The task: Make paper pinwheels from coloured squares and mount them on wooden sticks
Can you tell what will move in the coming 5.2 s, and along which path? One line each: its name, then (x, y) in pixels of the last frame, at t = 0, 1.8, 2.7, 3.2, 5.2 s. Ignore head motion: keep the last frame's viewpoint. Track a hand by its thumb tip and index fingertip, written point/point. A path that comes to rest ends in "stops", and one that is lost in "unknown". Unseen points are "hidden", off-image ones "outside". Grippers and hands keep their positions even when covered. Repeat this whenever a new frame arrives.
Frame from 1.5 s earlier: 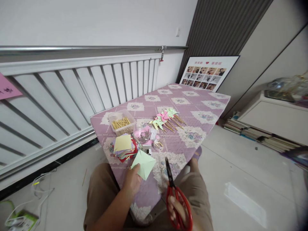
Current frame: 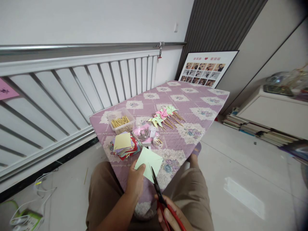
light green paper square: (149, 164) (140, 157) (153, 168) (154, 167) (134, 153)
red-handled scissors: (163, 202) (160, 202) (171, 173) (171, 176) hidden
left hand: (146, 163)/(143, 158) (137, 157)/(134, 151) (145, 174)/(149, 167) (149, 170)/(150, 165) (134, 154)/(132, 151)
right hand: (165, 208)/(154, 195) (167, 216)/(156, 197) (161, 168)/(161, 163) (160, 170)/(163, 163) unknown

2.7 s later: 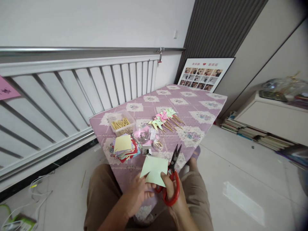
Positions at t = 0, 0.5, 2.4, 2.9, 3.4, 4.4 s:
light green paper square: (155, 170) (156, 170) (136, 155) (141, 156) (143, 159) (144, 159)
red-handled scissors: (172, 176) (173, 178) hidden hidden (157, 198) (157, 197)
left hand: (146, 176)/(151, 170) (151, 172)/(152, 167) (136, 156)/(133, 153) (140, 159)/(137, 153) (141, 162)/(138, 155) (143, 162)/(139, 160)

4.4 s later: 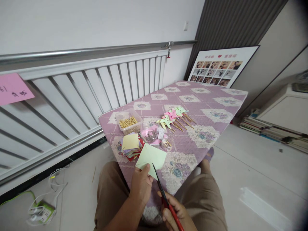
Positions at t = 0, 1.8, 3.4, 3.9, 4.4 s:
light green paper square: (152, 160) (161, 176) (146, 156) (148, 158) (150, 160)
red-handled scissors: (166, 200) (182, 184) hidden (165, 201) (166, 202)
left hand: (151, 163)/(147, 160) (146, 171)/(153, 166) (147, 159)/(146, 155) unknown
right hand: (163, 209)/(156, 193) (170, 179)/(172, 168) unknown

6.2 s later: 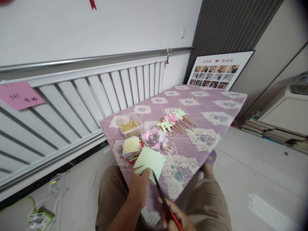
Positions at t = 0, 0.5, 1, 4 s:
light green paper square: (150, 163) (155, 184) (161, 175) (148, 159)
red-handled scissors: hidden (185, 193) (180, 184) hidden
left hand: (151, 168)/(150, 163) (149, 188)/(155, 180) unknown

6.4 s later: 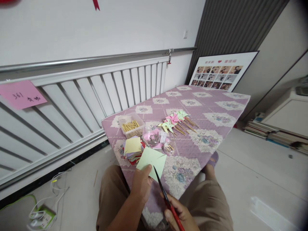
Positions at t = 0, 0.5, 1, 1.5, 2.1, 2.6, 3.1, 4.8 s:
light green paper square: (152, 162) (152, 162) (147, 161) (160, 191) (168, 175) (160, 174) (147, 162) (150, 165)
red-handled scissors: (167, 201) (167, 201) (168, 204) (181, 189) (188, 182) (182, 189) (166, 204) (166, 205)
left hand: (152, 165)/(151, 156) (152, 164)/(152, 158) (146, 162)/(144, 154) (158, 187)/(163, 182) (154, 178)/(159, 174) (161, 173)/(161, 165) (148, 163)/(146, 157) (151, 167)/(150, 165)
right hand: (164, 209)/(158, 195) (164, 209)/(157, 195) (166, 207)/(160, 196) (172, 189)/(170, 175) (176, 176)/(179, 166) (175, 184)/(175, 175) (186, 179)/(180, 169) (167, 207)/(165, 198)

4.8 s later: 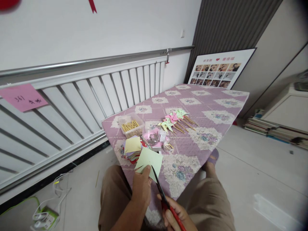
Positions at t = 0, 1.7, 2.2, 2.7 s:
light green paper square: (149, 163) (149, 164) (155, 172) (155, 172)
red-handled scissors: (165, 201) hidden (197, 173) (187, 154)
left hand: (150, 165)/(150, 163) (149, 168)/(149, 167) (154, 172)/(152, 166) (156, 172)/(154, 169)

